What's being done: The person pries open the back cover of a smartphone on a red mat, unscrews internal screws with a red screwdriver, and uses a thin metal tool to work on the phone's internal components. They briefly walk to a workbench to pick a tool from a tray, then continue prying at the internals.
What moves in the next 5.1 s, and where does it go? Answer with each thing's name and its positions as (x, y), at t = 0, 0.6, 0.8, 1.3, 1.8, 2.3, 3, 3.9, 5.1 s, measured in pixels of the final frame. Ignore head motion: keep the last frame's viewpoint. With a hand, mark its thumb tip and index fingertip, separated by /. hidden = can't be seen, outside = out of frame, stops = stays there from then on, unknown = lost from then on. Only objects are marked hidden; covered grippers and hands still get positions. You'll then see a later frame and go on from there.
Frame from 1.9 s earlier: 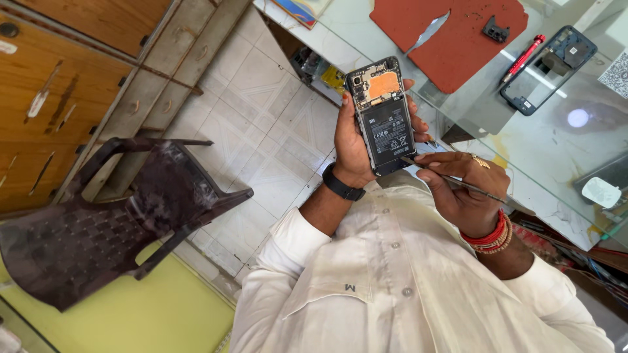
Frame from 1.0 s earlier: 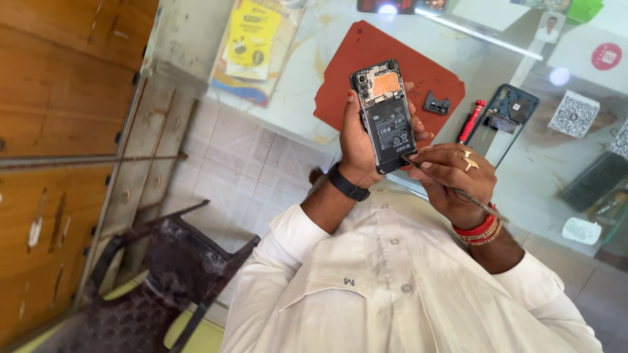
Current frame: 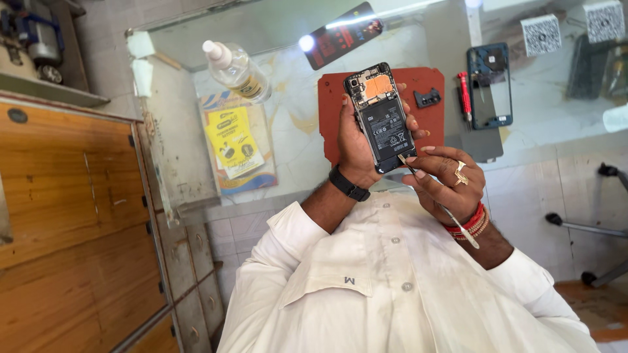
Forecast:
opened smartphone with exposed battery: (380, 118) (411, 114) (419, 113) (414, 106) (411, 108) (416, 114) (415, 115) (406, 93) (392, 98)
thin metal pry tool: (439, 202) (478, 191) (482, 192) (473, 196) (473, 181) (475, 195) (459, 208) (451, 154) (420, 167)
left hand: (342, 95)/(402, 85) (376, 82)/(444, 84) (384, 81)/(450, 83) (379, 77)/(445, 75) (377, 77)/(440, 78) (384, 83)/(449, 84) (381, 86)/(442, 85) (356, 91)/(420, 64) (349, 138)/(385, 66)
right hand: (400, 178)/(417, 172) (427, 172)/(446, 170) (431, 172)/(452, 170) (426, 172)/(448, 166) (430, 166)/(449, 165) (424, 175)/(445, 173) (417, 182)/(441, 178) (428, 147)/(433, 135) (420, 127)/(437, 144)

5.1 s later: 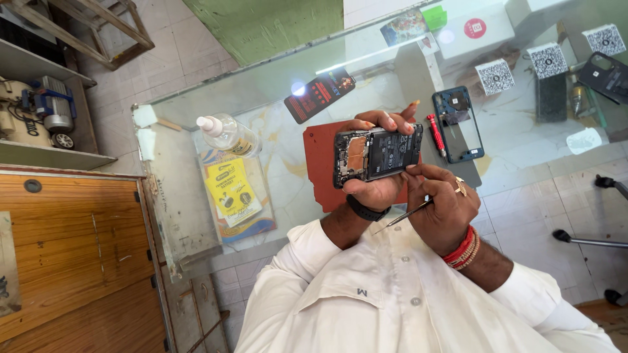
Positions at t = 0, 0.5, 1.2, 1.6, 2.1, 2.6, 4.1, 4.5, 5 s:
opened smartphone with exposed battery: (379, 154) (380, 150) (373, 157) (374, 157) (376, 164) (377, 166) (384, 174) (370, 157) (371, 145)
thin metal pry tool: (414, 210) (416, 203) (415, 210) (420, 209) (415, 217) (432, 213) (432, 226) (400, 225) (398, 213)
left hand: (345, 192)/(369, 128) (345, 185)/(370, 124) (343, 193)/(364, 129) (343, 195)/(363, 130) (351, 206)/(365, 138) (353, 204)/(363, 140) (357, 207)/(372, 146) (321, 171)/(364, 130) (321, 159)/(370, 123)
right hand: (409, 173)/(426, 188) (408, 170)/(424, 183) (404, 173)/(427, 192) (404, 172)/(428, 190) (409, 174)/(433, 198) (412, 177)/(440, 191) (415, 191)/(440, 197) (395, 190)/(407, 200) (390, 180)/(406, 189)

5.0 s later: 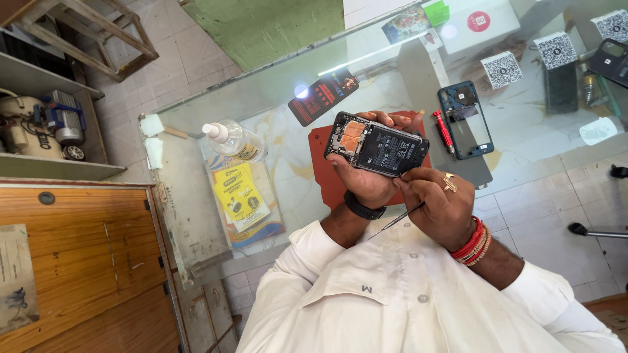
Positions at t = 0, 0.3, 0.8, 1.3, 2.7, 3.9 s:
opened smartphone with exposed battery: (377, 145) (376, 144) (366, 150) (367, 159) (368, 164) (373, 170)
thin metal pry tool: (407, 213) (422, 212) (466, 176) (463, 194) (441, 196) (419, 204)
left hand: (326, 161)/(375, 122) (320, 146)/(381, 118) (312, 144)/(374, 126) (318, 143)/(375, 133) (325, 143)/(381, 138) (336, 150)/(387, 142)
right hand: (398, 180)/(415, 188) (400, 184)/(423, 186) (446, 170)/(455, 168) (434, 184)/(441, 181) (414, 181)/(422, 183) (400, 180)/(399, 177)

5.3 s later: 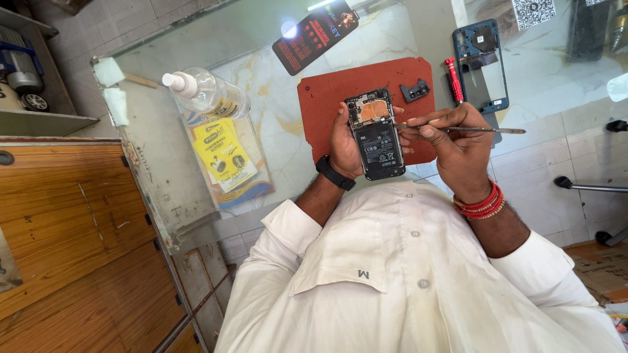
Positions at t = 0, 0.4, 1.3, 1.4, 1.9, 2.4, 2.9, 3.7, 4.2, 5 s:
thin metal pry tool: (459, 128) (460, 126) (463, 142) (462, 146) (462, 144) (462, 142) (440, 162) (453, 150) (449, 157) (438, 150)
left hand: (337, 95)/(406, 102) (336, 94)/(406, 105) (338, 100)/(410, 112) (338, 100)/(412, 114) (336, 97)/(407, 112) (335, 99)/(405, 118) (332, 97)/(403, 100) (338, 101)/(404, 98) (329, 97)/(394, 92) (331, 97)/(394, 90)
right hand: (425, 125)/(437, 126) (428, 124)/(442, 124) (420, 140)/(431, 142) (421, 141)/(434, 142) (421, 141)/(436, 141) (418, 141)/(432, 142) (408, 140)/(415, 147) (422, 133)/(434, 135) (418, 136)/(427, 136) (405, 130)/(418, 131)

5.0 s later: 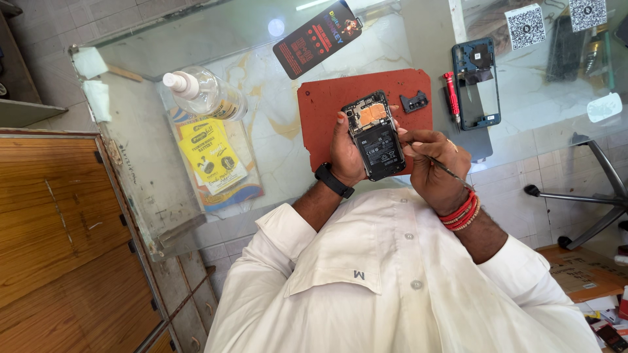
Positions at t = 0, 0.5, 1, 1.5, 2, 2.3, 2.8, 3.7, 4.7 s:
opened smartphone with exposed battery: (374, 135) (376, 139) (372, 139) (368, 141) (376, 139) (384, 137) (355, 115) (371, 108) (380, 119)
thin metal pry tool: (440, 165) (439, 154) (454, 141) (455, 144) (447, 158) (454, 151) (464, 137) (401, 176) (404, 205)
left hand: (333, 107)/(395, 102) (341, 112)/(389, 107) (333, 102)/(399, 108) (332, 101)/(397, 114) (338, 100)/(400, 111) (344, 101)/(408, 109) (304, 95)/(370, 87) (322, 136)/(377, 74) (353, 164)/(383, 86)
right hand: (407, 143)/(420, 145) (409, 140)/(415, 144) (416, 137)/(426, 139) (414, 141)/(427, 143) (426, 140)/(433, 141) (454, 132)/(460, 136) (422, 140)/(430, 137) (382, 144)/(388, 146) (386, 153)/(417, 168)

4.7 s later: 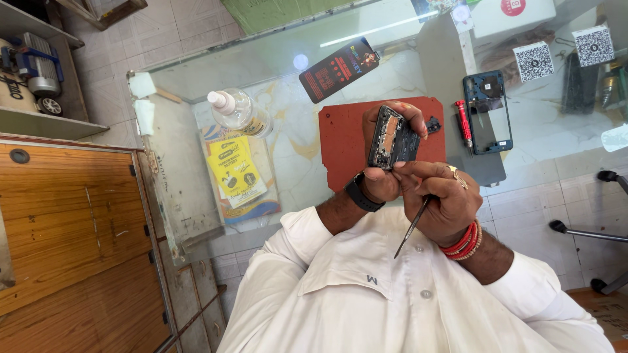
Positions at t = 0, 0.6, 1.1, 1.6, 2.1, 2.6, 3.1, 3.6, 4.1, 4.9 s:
opened smartphone with exposed battery: (394, 139) (396, 145) (396, 148) (399, 149) (403, 153) (403, 143) (395, 137) stops
thin metal pry tool: (415, 220) (426, 219) (422, 225) (440, 211) (428, 221) (427, 211) (430, 193) (419, 192) (433, 189) (435, 190)
left hand: (367, 179)/(398, 110) (370, 187)/(401, 115) (376, 189)/(402, 117) (378, 192)/(404, 121) (391, 194)/(411, 121) (386, 172)/(406, 113) (378, 162)/(400, 111) (386, 166)/(407, 114) (374, 153)/(400, 110) (375, 154)/(399, 110)
right hand: (399, 171)/(427, 186) (405, 175)/(436, 190) (403, 174)/(438, 196) (413, 177)/(449, 180) (409, 178)/(446, 184) (406, 179)/(436, 183) (401, 166)/(408, 155) (405, 164)/(410, 160) stops

